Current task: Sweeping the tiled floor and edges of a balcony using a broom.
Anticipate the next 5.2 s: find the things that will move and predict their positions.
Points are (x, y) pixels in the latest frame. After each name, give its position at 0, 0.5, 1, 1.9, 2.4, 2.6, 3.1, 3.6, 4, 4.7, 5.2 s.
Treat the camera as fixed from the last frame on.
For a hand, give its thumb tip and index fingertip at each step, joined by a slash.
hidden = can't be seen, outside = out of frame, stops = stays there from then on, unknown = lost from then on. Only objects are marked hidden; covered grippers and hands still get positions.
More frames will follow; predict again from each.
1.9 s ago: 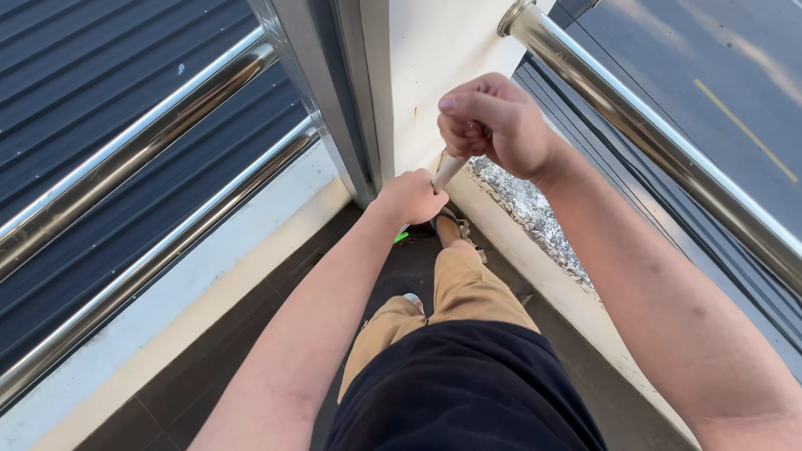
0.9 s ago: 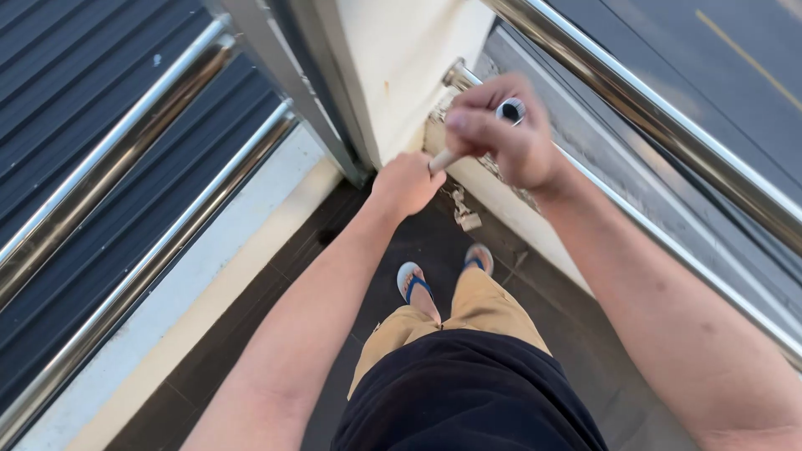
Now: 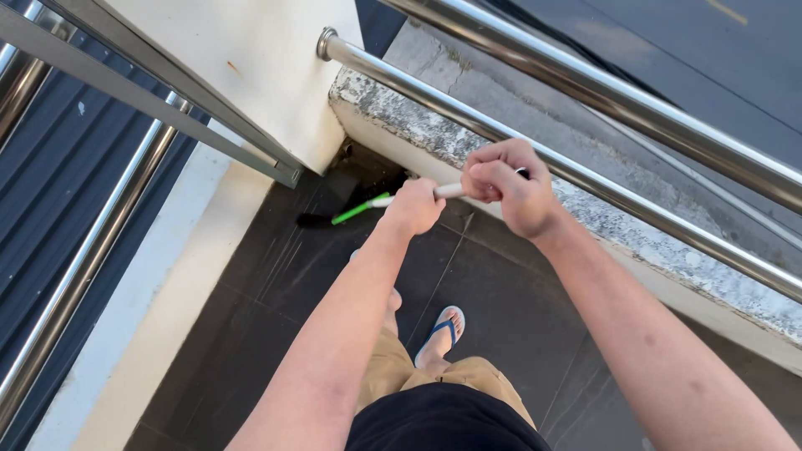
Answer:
broom with white handle and green head: (436, 192) (421, 204) (356, 205) (326, 159) (362, 176) (367, 183) (338, 172) (344, 167) (388, 189) (394, 174) (429, 200)
left hand: (442, 201)/(435, 198) (427, 201)/(415, 198) (379, 192)/(375, 189) (351, 163)/(338, 164) (380, 183)/(375, 182) (384, 190)/(374, 190) (364, 168)/(363, 171) (365, 168)/(357, 169) (400, 197)/(397, 196) (403, 181)/(395, 180) (439, 206)/(431, 197)
right hand: (478, 172)/(491, 197) (450, 197)/(462, 224) (337, 190)/(348, 220) (326, 127)/(334, 155) (360, 125)/(364, 139) (359, 136)/(367, 151) (309, 147)/(319, 171) (331, 144)/(339, 178) (383, 137)/(393, 185) (411, 142)/(408, 178) (453, 162)/(442, 209)

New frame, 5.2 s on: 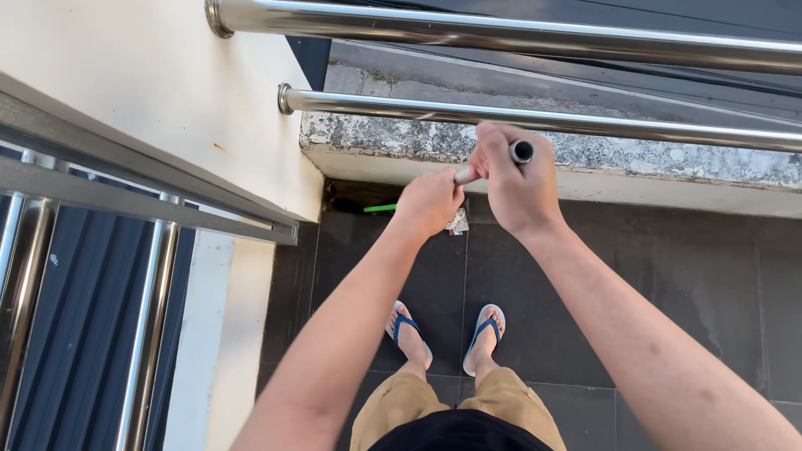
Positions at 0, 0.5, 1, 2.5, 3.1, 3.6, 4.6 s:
broom with white handle and green head: (459, 178) (399, 190) (442, 200) (360, 326) (264, 372) (241, 387) (424, 429)
left hand: (460, 186)/(449, 183) (407, 194)/(396, 185) (449, 206)/(436, 210) (366, 303)/(359, 305) (293, 341)/(287, 336) (278, 356)/(274, 350) (429, 389)/(424, 381)
right hand: (485, 125)/(488, 171) (400, 158)/(392, 166) (444, 133)/(466, 177) (337, 325)/(382, 333) (232, 407)/(261, 407) (179, 417)/(238, 414) outside

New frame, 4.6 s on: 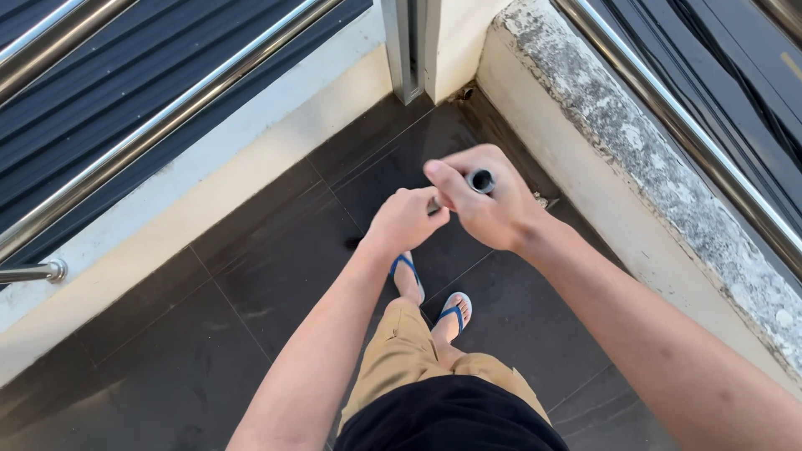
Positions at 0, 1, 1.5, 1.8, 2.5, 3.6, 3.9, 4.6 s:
broom with white handle and green head: (434, 203) (325, 153) (299, 122) (313, 142) (309, 135) (326, 158) (334, 175) (375, 138)
left hand: (446, 211)/(445, 208) (349, 167)/(343, 159) (328, 139)/(327, 133) (340, 158)/(336, 154) (337, 151)/(330, 148) (352, 175)/(346, 172) (361, 191)/(358, 190) (391, 150)/(382, 153)
right hand: (432, 167)/(464, 202) (308, 145)/(314, 157) (273, 72)/(290, 121) (289, 124)/(302, 150) (283, 115)/(289, 139) (304, 133)/(327, 163) (309, 134)/(333, 164) (361, 125)/(373, 140)

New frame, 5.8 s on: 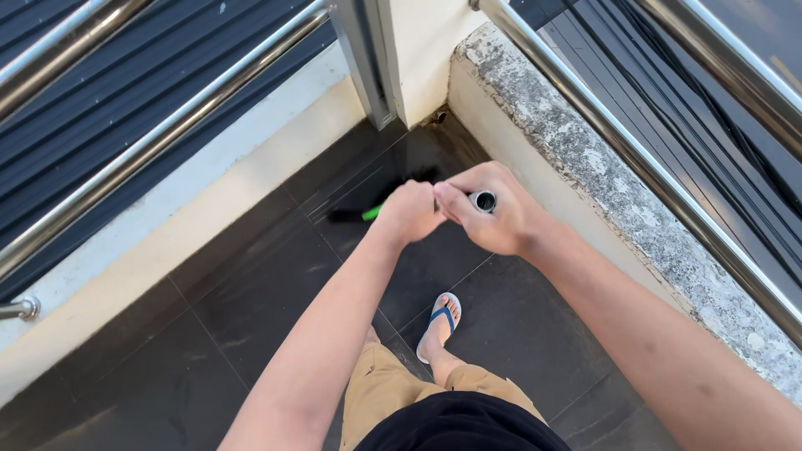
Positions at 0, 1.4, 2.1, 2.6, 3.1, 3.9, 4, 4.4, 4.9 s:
broom with white handle and green head: (435, 200) (321, 143) (318, 163) (295, 162) (362, 213) (378, 277) (366, 260) (350, 262) (329, 187)
left hand: (451, 209)/(434, 211) (354, 155)/(342, 159) (348, 178)/(344, 184) (326, 171)/(315, 166) (385, 220)/(372, 215) (395, 266)/(383, 266) (381, 251)/(369, 250) (378, 262)/(376, 259) (359, 194)/(348, 191)
right hand: (440, 192)/(456, 213) (285, 94)/(308, 141) (280, 114)/(298, 154) (252, 142)/(264, 163) (350, 207)/(366, 235) (376, 294)/(396, 321) (361, 283)/(383, 304) (330, 268)/(351, 284) (309, 188)/(328, 214)

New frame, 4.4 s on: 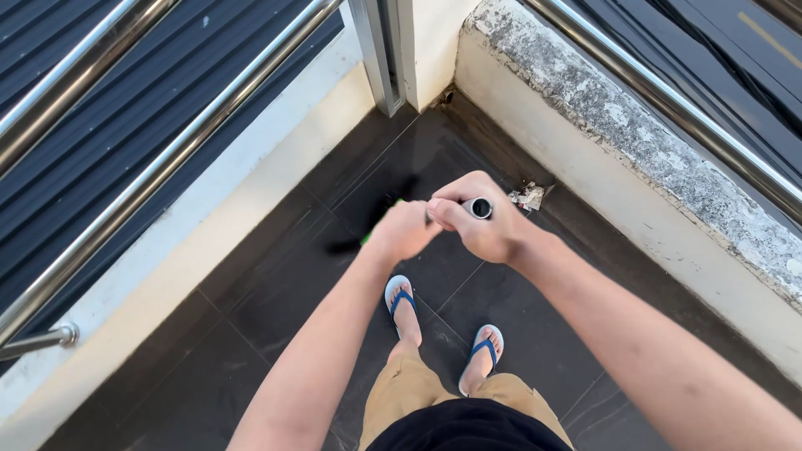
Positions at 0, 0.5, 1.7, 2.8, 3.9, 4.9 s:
broom with white handle and green head: (427, 217) (403, 141) (513, 194) (610, 150) (712, 139) (703, 150)
left hand: (443, 221)/(437, 220) (417, 154)/(403, 155) (509, 203)/(496, 190) (583, 163)/(567, 155) (666, 163)/(655, 159) (660, 173)/(650, 169)
right hand: (435, 207)/(453, 224) (415, 124)/(432, 151) (538, 214)/(529, 222) (706, 156)/(678, 164) outside/(795, 119) outside/(801, 144)

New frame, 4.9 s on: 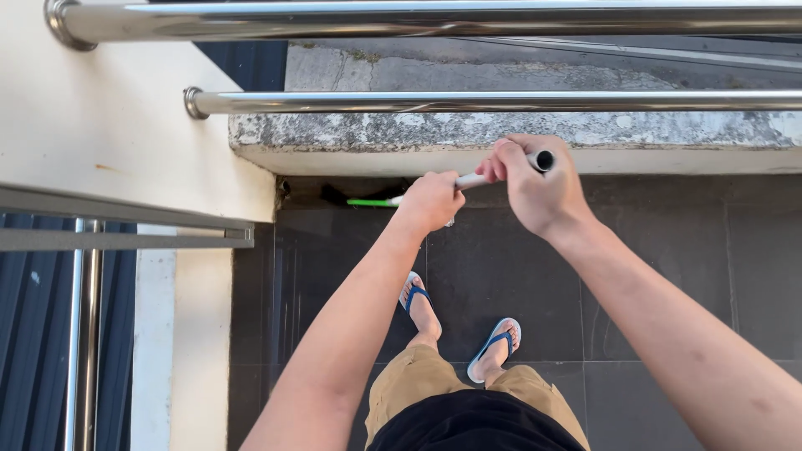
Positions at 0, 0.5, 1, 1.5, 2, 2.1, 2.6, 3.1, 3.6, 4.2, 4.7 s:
broom with white handle and green head: (460, 183) (413, 180) (401, 198) (468, 236) (590, 321) (602, 337) (430, 398) (266, 450) outside outside outside
crumpled paper wrapper: (450, 223) (450, 223) (450, 223) (488, 254) (534, 292) (544, 301) (507, 318) (468, 337) stops
left hand: (459, 192)/(450, 191) (413, 190)/(402, 187) (404, 206)/(397, 196) (466, 236)/(464, 228) (568, 307)/(559, 302) (573, 317)/(563, 312) (423, 357)/(411, 343) (293, 408)/(280, 398) (408, 428)/(404, 421) (284, 418)/(279, 415) (276, 393)/(278, 391)
right hand: (502, 144)/(502, 180) (462, 137)/(471, 181) (427, 190)/(434, 217) (515, 229)/(537, 252) (661, 333)/(688, 360) (686, 356)/(701, 390) outside outside outside outside outside

